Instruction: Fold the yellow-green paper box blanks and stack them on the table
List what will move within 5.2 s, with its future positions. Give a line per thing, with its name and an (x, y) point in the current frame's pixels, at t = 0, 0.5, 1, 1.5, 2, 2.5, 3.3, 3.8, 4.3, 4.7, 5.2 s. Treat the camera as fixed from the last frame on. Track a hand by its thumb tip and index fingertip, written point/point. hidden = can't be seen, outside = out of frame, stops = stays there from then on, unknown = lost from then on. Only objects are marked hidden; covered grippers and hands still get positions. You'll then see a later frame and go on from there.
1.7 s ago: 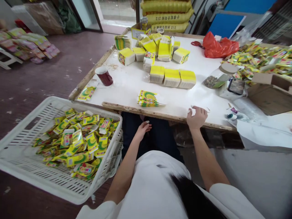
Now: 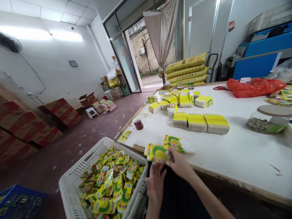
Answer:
yellow-green paper box blank: (157, 153) (140, 179) (149, 176) (159, 180) (165, 183) (164, 184) (157, 184) (153, 184) (156, 185) (158, 182) (160, 183)
left hand: (148, 178)/(157, 167) (133, 173)/(142, 172) (142, 174)/(143, 175) (165, 194)/(157, 173) (173, 200)/(163, 174) (166, 196)/(162, 180) (160, 195)/(154, 177) (156, 195)/(150, 178) (160, 194)/(154, 178) (162, 189)/(155, 175) (165, 190)/(157, 175)
right hand: (170, 163)/(168, 158) (150, 202)/(153, 189) (160, 179)/(157, 179) (165, 181)/(159, 171) (162, 177)/(156, 171) (163, 176)/(155, 167) (167, 189)/(157, 182) (162, 189)/(155, 185) (161, 184)/(155, 174) (162, 181)/(158, 168) (160, 179)/(158, 167)

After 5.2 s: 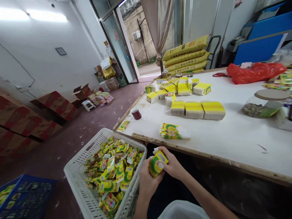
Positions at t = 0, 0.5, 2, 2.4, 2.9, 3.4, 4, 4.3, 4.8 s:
yellow-green paper box blank: hidden (171, 129) (136, 170) (143, 157) (153, 159) (150, 166) (155, 167) (152, 164) (142, 156)
left hand: (162, 169)/(155, 158) (122, 161)/(128, 158) (126, 165)/(136, 163) (131, 161)/(131, 157) (160, 169)/(148, 154) (158, 169)/(148, 156) (159, 175)/(154, 158) (157, 171)/(148, 154) (146, 158)/(138, 152)
right hand: (158, 161)/(156, 151) (174, 135)/(174, 131) (142, 187)/(144, 174) (159, 156)/(151, 157) (152, 158)/(152, 144) (153, 170)/(144, 154) (162, 171)/(155, 170) (157, 172)/(148, 157) (166, 146)/(165, 136)

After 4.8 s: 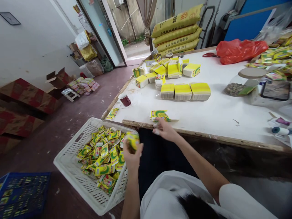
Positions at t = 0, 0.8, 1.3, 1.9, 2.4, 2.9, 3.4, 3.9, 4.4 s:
yellow-green paper box blank: (161, 115) (134, 148) (135, 147) (141, 147) (149, 146) (142, 150) (145, 148) hidden hidden
left hand: (137, 143)/(128, 138) (129, 147)/(133, 140) (133, 146)/(132, 145) (145, 156)/(135, 140) (154, 153)/(144, 140) unknown
right hand: (155, 130)/(154, 120) (147, 148)/(147, 142) (142, 153)/(145, 148) (147, 147)/(143, 150) (143, 144)/(140, 137) (146, 150)/(136, 143) (150, 153)/(145, 150) (162, 119)/(161, 115) (164, 119)/(165, 115)

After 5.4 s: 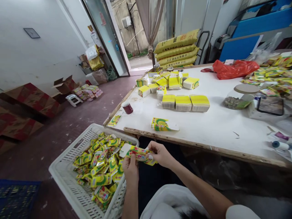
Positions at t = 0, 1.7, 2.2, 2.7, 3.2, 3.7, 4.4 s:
yellow-green paper box blank: (138, 154) (144, 155) hidden hidden hidden hidden hidden
yellow-green paper box blank: hidden hidden (159, 124) (133, 151) (125, 162) (137, 153) (148, 155)
left hand: (133, 153)/(134, 153) (149, 159)/(141, 149) (127, 150)/(124, 150) (127, 155)/(130, 147) (119, 159)/(130, 155) (128, 154)/(130, 153) (154, 162)/(143, 148)
right hand: (145, 156)/(149, 153) (149, 159)/(143, 147) (163, 122)/(165, 119) (146, 155)/(146, 149) (136, 181)/(140, 166) (151, 150)/(147, 151) (142, 150)/(140, 144)

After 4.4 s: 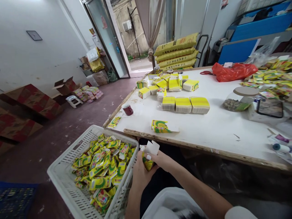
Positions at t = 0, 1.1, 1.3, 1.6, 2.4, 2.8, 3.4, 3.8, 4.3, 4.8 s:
yellow-green paper box blank: (148, 157) (128, 152) hidden hidden hidden hidden hidden hidden hidden hidden
yellow-green paper box blank: hidden (162, 126) (160, 126) (160, 125) (138, 158) (143, 155) (148, 158) (145, 157) (142, 155) hidden
left hand: (155, 164)/(143, 150) (132, 153)/(123, 150) (123, 153)/(118, 153) (132, 153)/(126, 151) (136, 156)/(135, 156) (147, 164)/(135, 147) (153, 165)/(148, 153) (148, 163)/(143, 152) (146, 157)/(136, 148) (133, 152)/(119, 149)
right hand: (143, 152)/(141, 146) (151, 148)/(149, 133) (165, 128)/(165, 124) (166, 130)/(166, 126) (146, 159)/(145, 157) (152, 155)/(148, 161) (145, 158)/(139, 147) (149, 160)/(141, 147) (149, 158)/(143, 141) (163, 130)/(165, 127)

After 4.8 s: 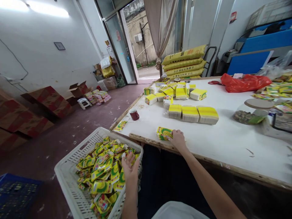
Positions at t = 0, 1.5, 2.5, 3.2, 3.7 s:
yellow-green paper box blank: (165, 133) (139, 168) (148, 158) (156, 164) (153, 165)
left hand: (138, 157)/(124, 154) (137, 166)/(141, 157) (137, 160)/(138, 158) (161, 173)/(151, 158) (156, 167)/(148, 157)
right hand: (169, 138)/(171, 135) (151, 172)/(150, 171) (155, 158)/(154, 159) (151, 161)/(148, 153) (156, 164)/(146, 157)

